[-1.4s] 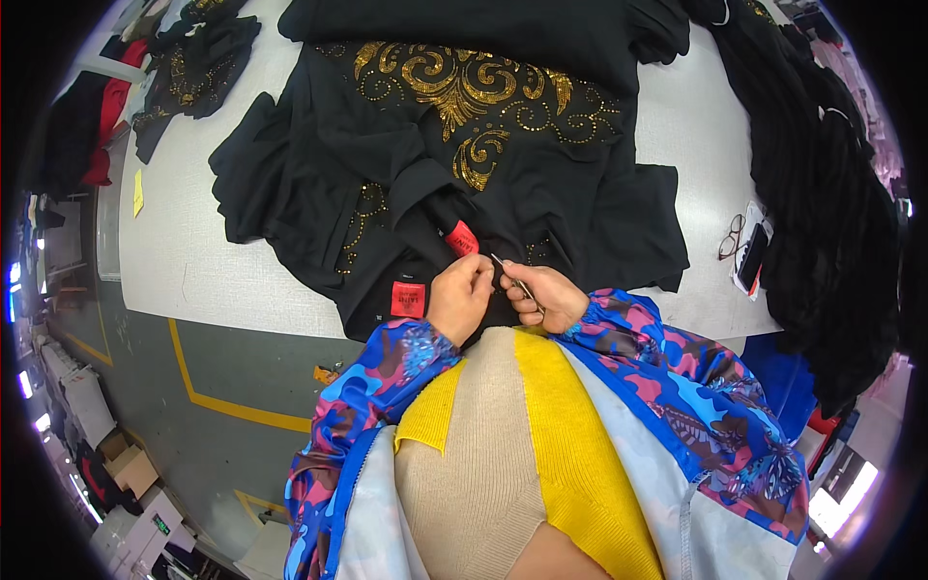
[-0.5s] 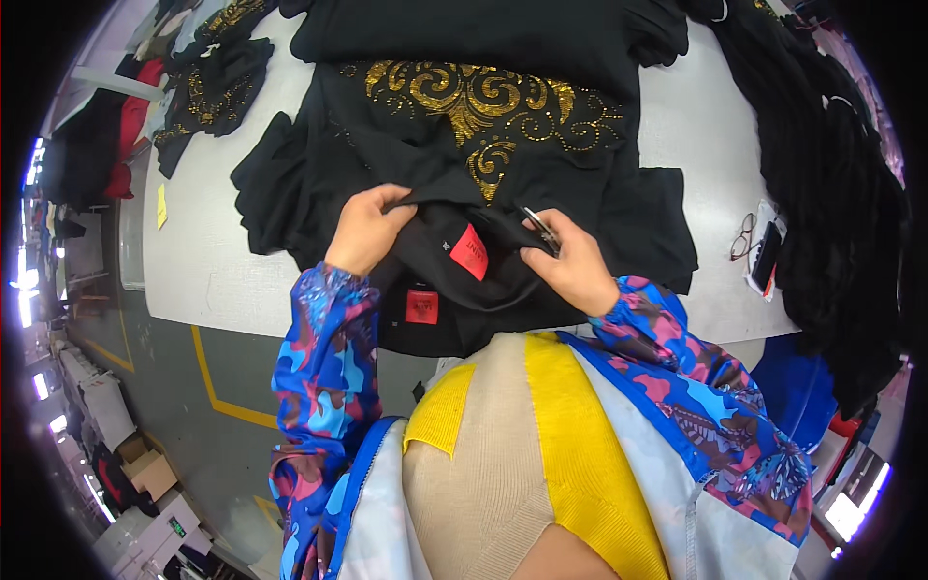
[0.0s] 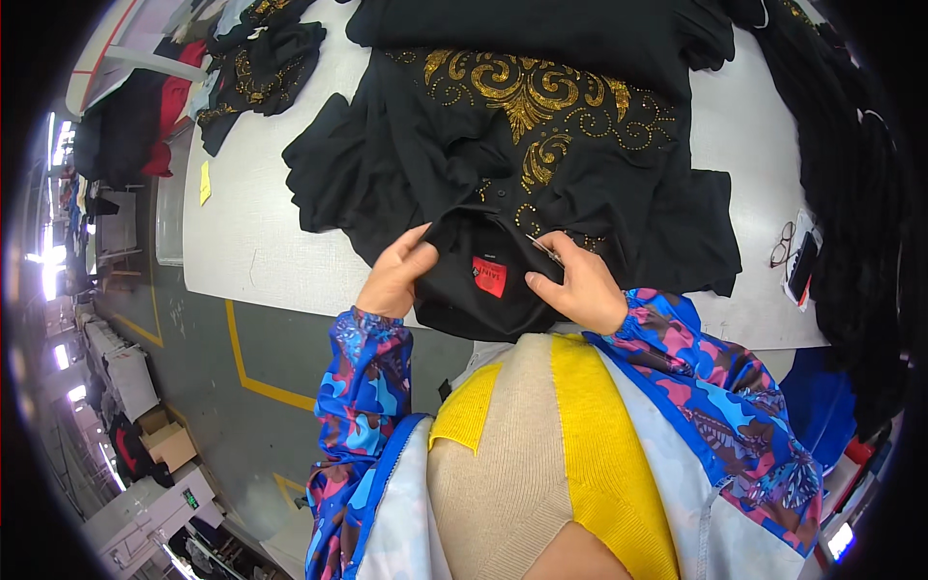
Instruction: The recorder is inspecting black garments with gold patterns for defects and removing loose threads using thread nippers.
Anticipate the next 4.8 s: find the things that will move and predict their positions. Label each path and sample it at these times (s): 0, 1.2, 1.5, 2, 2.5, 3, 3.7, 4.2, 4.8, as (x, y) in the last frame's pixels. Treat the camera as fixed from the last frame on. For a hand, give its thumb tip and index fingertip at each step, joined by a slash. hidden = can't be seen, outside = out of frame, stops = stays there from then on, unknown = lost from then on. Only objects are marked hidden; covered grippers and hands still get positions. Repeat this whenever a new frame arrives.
metal thread nippers: (545, 249) (475, 179) (511, 258) (541, 265) (559, 270) (607, 265) (621, 284) (751, 307) (480, 223)
black polo shirt with gold pattern: (515, 133) (483, 143) (492, 147) (478, 167) (483, 172) (513, 149) (497, 157) (480, 165) (482, 160)
left hand: (416, 231)/(443, 224) (431, 264)/(445, 247) (433, 248)/(445, 239) (377, 278)/(376, 250) (416, 328)/(415, 306) (457, 218)/(441, 193) (349, 222)/(318, 201) (458, 336)/(465, 313) (477, 302)/(473, 287)
right hand: (531, 276)/(541, 244) (455, 198)/(465, 186) (484, 278)/(519, 241) (519, 280)/(532, 263) (540, 277)/(531, 273) (590, 269)/(615, 256) (610, 298)/(620, 273) (736, 293)/(750, 295) (468, 243)/(480, 237)

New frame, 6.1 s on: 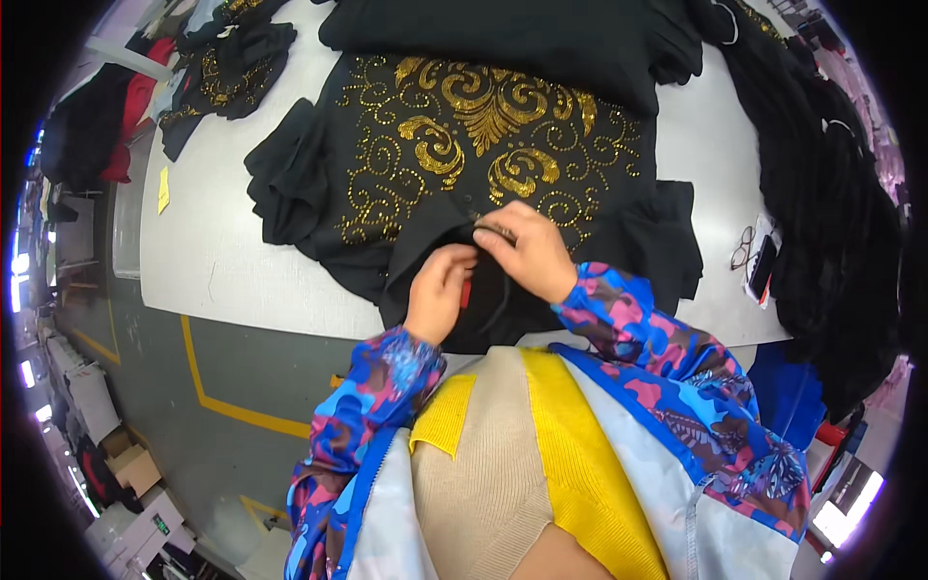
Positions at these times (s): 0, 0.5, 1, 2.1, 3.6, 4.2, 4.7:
metal thread nippers: (493, 226) (458, 280) (610, 289) (680, 263) (727, 50) outside outside
black polo shirt with gold pattern: (500, 35) (500, 35) (500, 35) (500, 35) (500, 35) outside outside
left hand: (471, 275)/(472, 260) (443, 364)/(447, 347) (382, 303)/(379, 272) unknown
right hand: (482, 236)/(487, 226) (457, 288)/(457, 275) (603, 281)/(609, 270) (667, 256)/(677, 252) (708, 47)/(702, 53) outside outside

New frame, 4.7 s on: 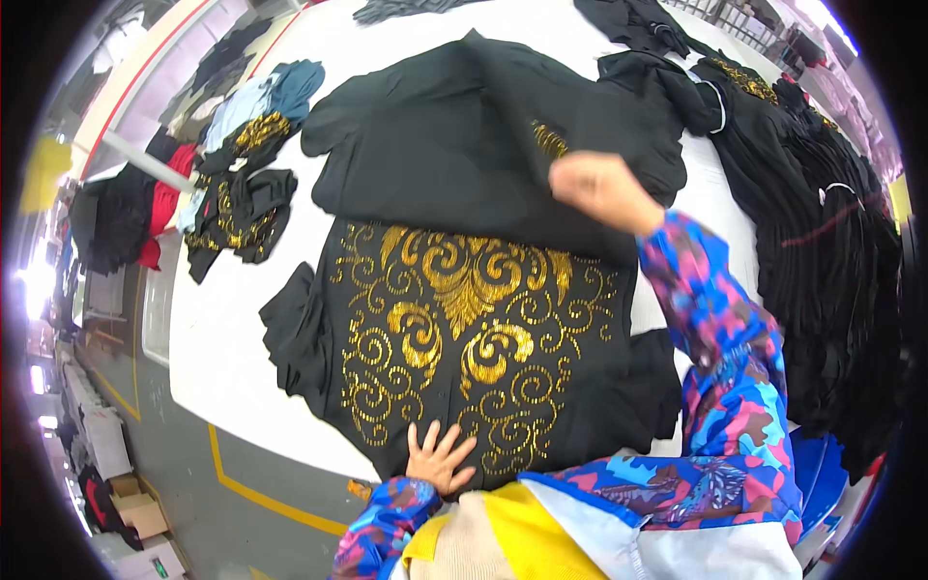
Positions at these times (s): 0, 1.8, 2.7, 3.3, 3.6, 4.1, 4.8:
metal thread nippers: (583, 183) (643, 481) (425, 514) (421, 510) (404, 505) (398, 504) (442, 498)
black polo shirt with gold pattern: (486, 152) (443, 369) (450, 348) (448, 346) (448, 345) (448, 347) (444, 358)
left hand: (473, 468)/(474, 441) (256, 422)/(253, 419) (396, 499)/(392, 491) (393, 499)/(391, 497) (391, 498)/(390, 495) (390, 498)/(391, 497) (383, 485)/(365, 463)
right hand: (572, 191)/(569, 183) (636, 471)/(632, 475) (426, 519)/(425, 510) (415, 518)/(426, 505) (406, 512)/(412, 501) (399, 509)/(406, 502) (435, 502)/(440, 496)

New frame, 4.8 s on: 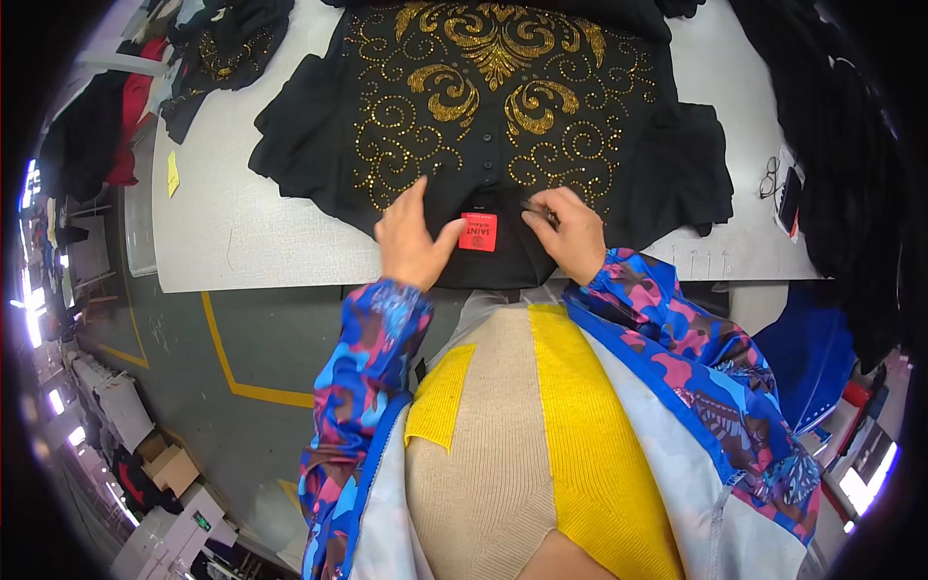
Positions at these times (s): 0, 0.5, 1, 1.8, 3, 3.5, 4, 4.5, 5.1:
metal thread nippers: (539, 210) (525, 252) (541, 235) (544, 229) (516, 183) (531, 216) (542, 168) (548, 125) (528, 113)
black polo shirt with gold pattern: (492, 96) (499, 79) (498, 75) (494, 71) (490, 72) (494, 75) (491, 77) (498, 58) (499, 67)
left hand: (447, 219)/(420, 189) (461, 242)/(473, 225) (454, 233)/(467, 218) (474, 174)/(492, 188) (478, 190)/(487, 199) (490, 220)/(481, 203) (443, 163)/(441, 156) (456, 148)/(466, 135) (475, 131)/(471, 109)
right hand: (529, 221)/(536, 207) (533, 243)/(519, 233) (538, 235)/(529, 222) (537, 229)/(528, 214) (501, 182)/(514, 180) (520, 238)/(530, 205) (530, 179)/(534, 192) (530, 147)/(540, 130) (507, 126)/(507, 128)

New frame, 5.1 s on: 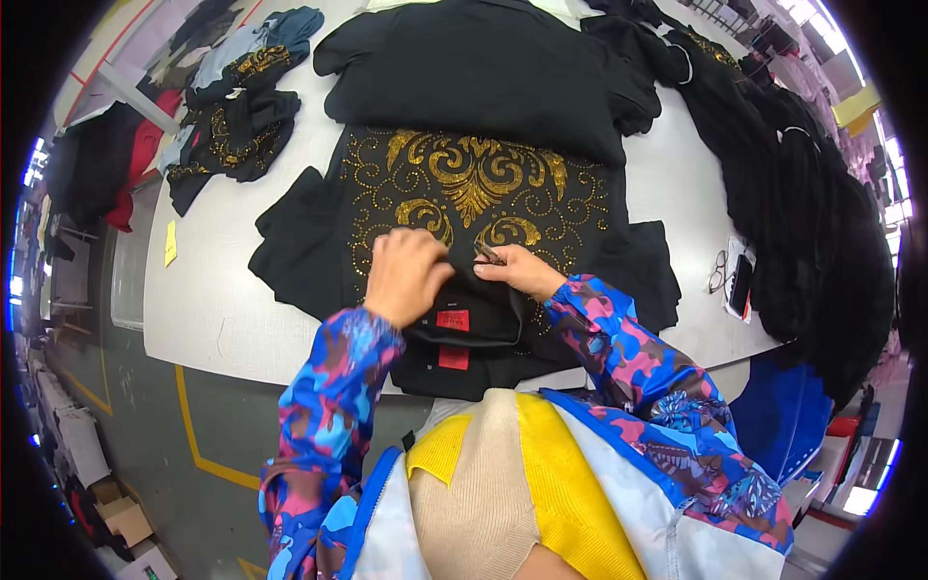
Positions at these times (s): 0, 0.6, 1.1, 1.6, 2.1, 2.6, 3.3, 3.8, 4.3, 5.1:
metal thread nippers: (490, 255) (490, 208) (481, 240) (483, 276) (470, 304) (486, 330) (648, 276) (647, 276) (650, 277) (663, 275)
left hand: (448, 276)/(446, 256) (430, 301)/(439, 297) (432, 347)/(442, 344) (450, 388)/(452, 373) (403, 340)/(395, 327) (401, 372)/(394, 354) (371, 336)/(363, 327) (405, 372)/(401, 363) (408, 374)/(403, 374) (395, 394)/(409, 384)
right hand: (473, 267)/(473, 268) (483, 222)/(476, 226) (476, 246)/(479, 237) (477, 286)/(476, 273) (466, 312)/(468, 299) (486, 330)/(484, 307) (644, 278)/(646, 264) stops

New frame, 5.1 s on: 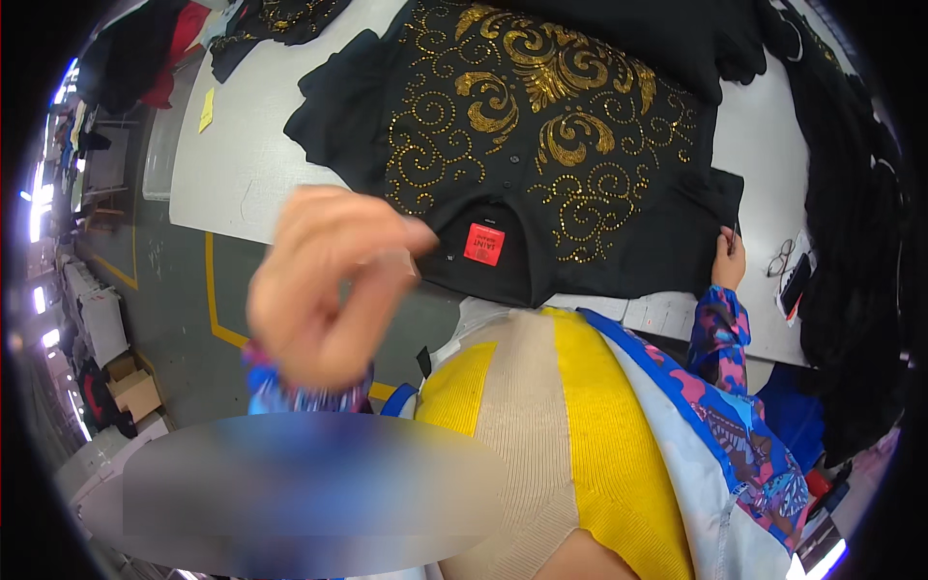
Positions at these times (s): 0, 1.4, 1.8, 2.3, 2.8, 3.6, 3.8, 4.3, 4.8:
metal thread nippers: (731, 236) outside outside (726, 90) (675, 262) (626, 202) (607, 195) (614, 209) (749, 316)
black polo shirt with gold pattern: (631, 25) outside outside outside (528, 122) (545, 99) (547, 86) (571, 78) (531, 75)
left hand: (376, 270)/(396, 259) (563, 176)/(545, 132) (553, 175)/(527, 138) (436, 163)/(451, 155) (437, 182)/(408, 164) (468, 140)/(457, 92) (465, 122)/(457, 99) (303, 160)/(293, 158) (459, 180)/(458, 156)
right hand: (716, 226)/(718, 217) outside outside (676, 77)/(662, 62) (671, 271)/(665, 256) (610, 210)/(628, 190) (589, 200)/(610, 188) (597, 214)/(612, 192) (734, 291)/(739, 289)

